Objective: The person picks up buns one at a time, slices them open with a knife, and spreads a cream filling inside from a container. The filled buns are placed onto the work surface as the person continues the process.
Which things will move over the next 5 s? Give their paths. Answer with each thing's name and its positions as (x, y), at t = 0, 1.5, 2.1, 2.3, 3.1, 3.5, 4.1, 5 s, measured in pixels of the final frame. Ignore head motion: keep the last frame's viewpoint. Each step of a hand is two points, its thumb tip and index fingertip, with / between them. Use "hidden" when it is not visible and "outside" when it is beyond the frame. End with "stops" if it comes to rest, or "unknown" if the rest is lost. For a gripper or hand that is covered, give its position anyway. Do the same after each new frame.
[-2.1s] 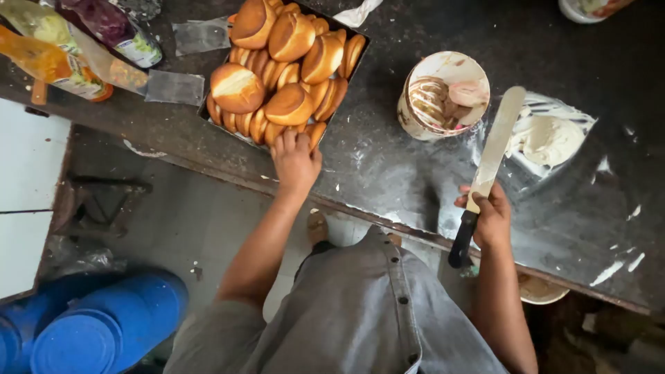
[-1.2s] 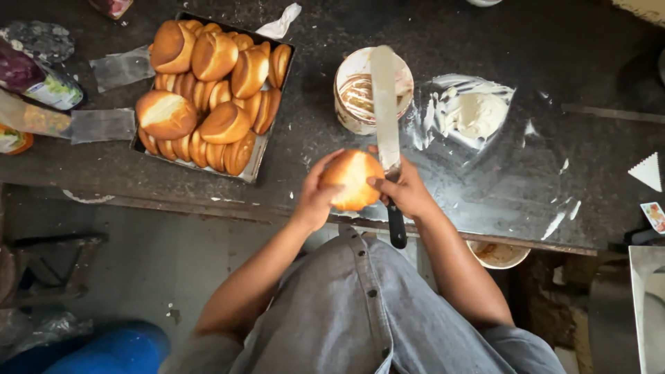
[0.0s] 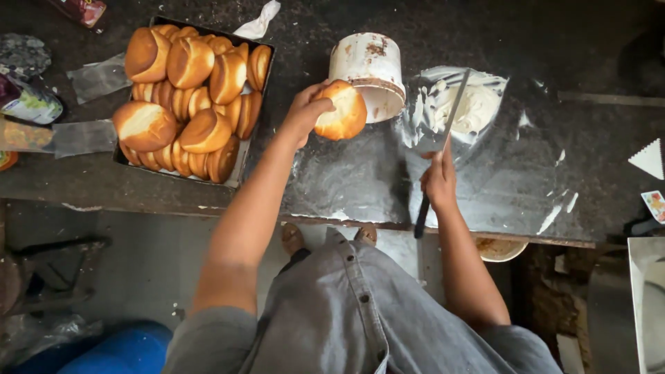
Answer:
long palette knife with black handle: (443, 149) (388, 191) (399, 204) (397, 203) (366, 160) (373, 166) (364, 196) (375, 215)
stained white cream tub: (368, 75) (353, 83) (353, 83) (353, 83) (353, 83) (352, 84) (340, 94) (340, 94)
golden bun: (340, 110) (301, 135) (264, 164) (267, 178) (291, 179) stops
golden bun: (205, 131) (205, 131) (205, 131) (205, 131) (284, 151) (285, 156) (296, 151) (303, 155)
left hand: (332, 105)/(336, 85) (304, 130)/(294, 114) (288, 154)/(265, 135) (284, 170)/(268, 154) (286, 152)/(267, 132) (283, 158)/(271, 133) (302, 158)/(273, 125) (291, 138)/(290, 121)
right hand: (437, 156)/(446, 139) (395, 196)/(383, 184) (384, 207)/(370, 187) (384, 205)/(375, 184) (368, 160)/(364, 144) (375, 165)/(372, 153) (367, 192)/(354, 189) (369, 220)/(351, 200)

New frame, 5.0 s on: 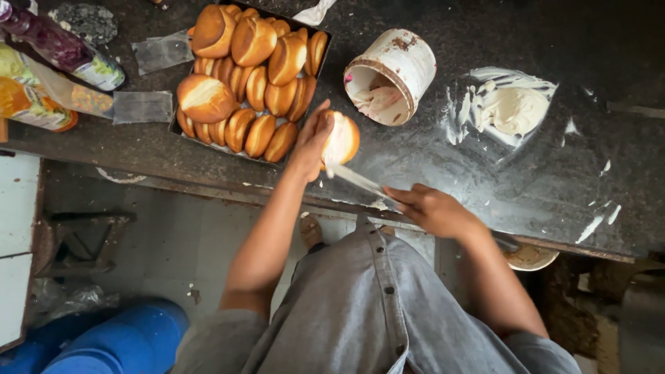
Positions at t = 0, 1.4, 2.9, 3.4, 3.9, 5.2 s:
long palette knife with black handle: (408, 204) (432, 186) (414, 172) (416, 169) (421, 173) (432, 128)
stained white cream tub: (391, 77) (391, 77) (420, 81) (420, 73) (419, 76) (424, 64)
golden bun: (340, 139) (367, 157) (367, 157) (367, 157) (367, 157) hidden
golden bun: (281, 142) (281, 142) (281, 142) (281, 142) (281, 142) (390, 161)
left hand: (330, 120)/(329, 105) (344, 112)/(328, 74) (393, 101)/(386, 93) (388, 98)/(381, 92) (377, 91)/(377, 76) (382, 178)/(390, 133)
right hand: (401, 208)/(385, 186) (434, 198)/(429, 178) (418, 174)/(415, 157) (418, 170)/(415, 157) (422, 159)/(411, 148) (404, 165)/(440, 107)

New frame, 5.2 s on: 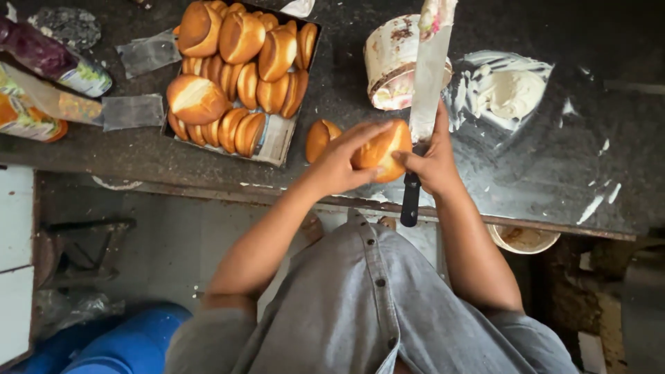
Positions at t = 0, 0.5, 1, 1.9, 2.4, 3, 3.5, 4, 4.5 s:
long palette knife with black handle: (424, 114) (428, 178) (410, 182) (429, 202) (442, 193) (435, 187) (438, 187) (439, 196) (434, 172)
golden bun: (382, 150) (382, 135) (380, 126) (361, 137) (348, 130) (355, 143) (355, 143) (343, 136) (353, 104)
left hand: (375, 167)/(381, 121) (380, 137)/(372, 108) (374, 122)/(374, 99) (365, 132)/(365, 107) (340, 114)/(346, 97) (347, 137)/(355, 110) (344, 141)/(359, 109) (333, 132)/(337, 103) (275, 114)/(248, 98)
right hand: (397, 153)/(432, 92) (439, 175)/(419, 169) (408, 198)/(408, 171) (420, 210)/(406, 190) (430, 199)/(425, 173) (435, 190)/(425, 173) (441, 191)/(428, 179) (447, 200)/(431, 195) (443, 181)/(429, 170)

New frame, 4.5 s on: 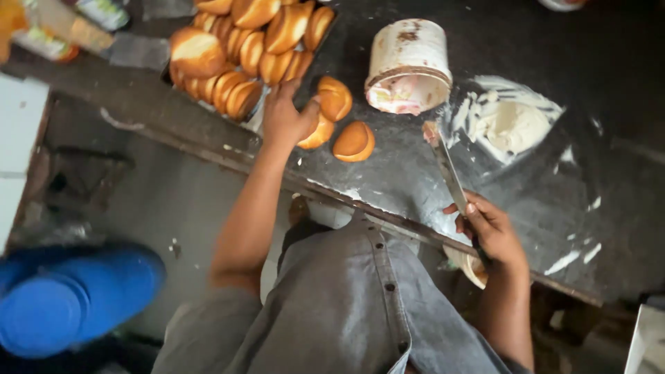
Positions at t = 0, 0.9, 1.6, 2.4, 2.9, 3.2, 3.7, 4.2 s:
long palette knife with black handle: (459, 197) (451, 148) (482, 179) (442, 207) (460, 229) (473, 215) (477, 234) (495, 224)
golden bun: (244, 101) (403, 162) (406, 157) (408, 143) (412, 125) (429, 147) (415, 161) (422, 163)
left hand: (317, 102)/(294, 80) (387, 196)/(385, 150) (400, 159)/(396, 136) (399, 148)/(390, 125) (405, 123)/(403, 105) (421, 146)/(422, 127) (410, 173)/(414, 134) (407, 151)/(422, 141)
right hand: (467, 208)/(454, 194) (409, 178)/(444, 134) (473, 190)/(484, 172) (451, 216)/(438, 201) (445, 232)/(444, 204) (460, 220)/(464, 192) (458, 233)/(448, 206) (480, 224)/(479, 198)

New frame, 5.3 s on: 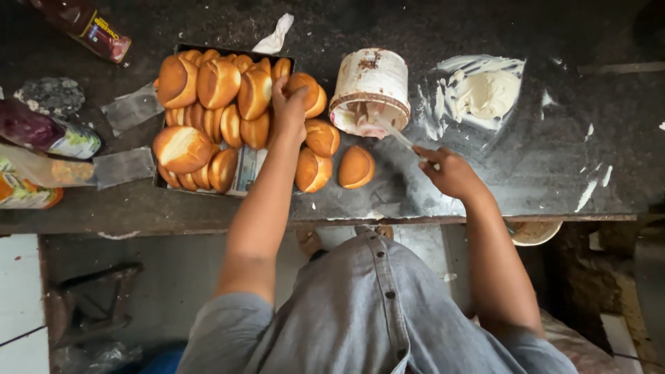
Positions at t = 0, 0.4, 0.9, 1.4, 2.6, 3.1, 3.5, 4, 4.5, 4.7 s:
long palette knife with black handle: (426, 157) (446, 179) (404, 192) (420, 206) (459, 142) (448, 181) (419, 154) (427, 181) (403, 222) (430, 210)
golden bun: (306, 95) (317, 108) (330, 112) (310, 83) stops
golden bun: (255, 93) (255, 93) (255, 93) (255, 93) (409, 167) (348, 174) (354, 187) (333, 189) (330, 160) (333, 164)
left hand: (305, 87)/(286, 75) (312, 98)/(306, 89) (323, 112)/(311, 94) (294, 97)/(279, 89) (408, 203)/(392, 167) (339, 179)/(333, 154) (342, 192)/(324, 169) (327, 188)/(310, 171) (315, 159)/(311, 140) (314, 154)/(320, 141)
right hand: (421, 165)/(416, 147) (445, 188)/(435, 169) (415, 200)/(397, 190) (434, 216)/(418, 204) (422, 175)/(441, 138) (433, 200)/(439, 166) (418, 165)/(413, 148) (437, 190)/(422, 179) (401, 233)/(388, 211) (421, 222)/(407, 201)

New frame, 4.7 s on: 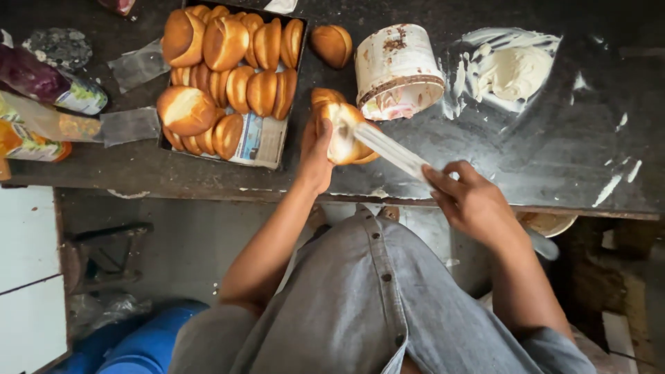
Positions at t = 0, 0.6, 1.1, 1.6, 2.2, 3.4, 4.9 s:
long palette knife with black handle: (445, 185) (446, 171) (455, 172) (462, 161) (400, 141) (414, 156) (410, 198)
golden bun: (344, 133) (346, 145) (343, 140) (303, 75) stops
golden bun: (262, 92) (262, 92) (262, 92) (262, 92) (241, 95) (320, 130) (355, 129)
left hand: (325, 121)/(331, 109) (331, 127)/(343, 118) (307, 125)/(326, 113) (292, 72)/(268, 62) (254, 90)/(243, 81) (298, 126)/(303, 112) (344, 129)/(333, 106)
right hand: (434, 198)/(421, 175) (433, 178)/(424, 156) (446, 182)/(444, 157) (454, 173)/(455, 147) (403, 166)/(406, 128) (415, 175)/(413, 151) (408, 210)/(396, 183)

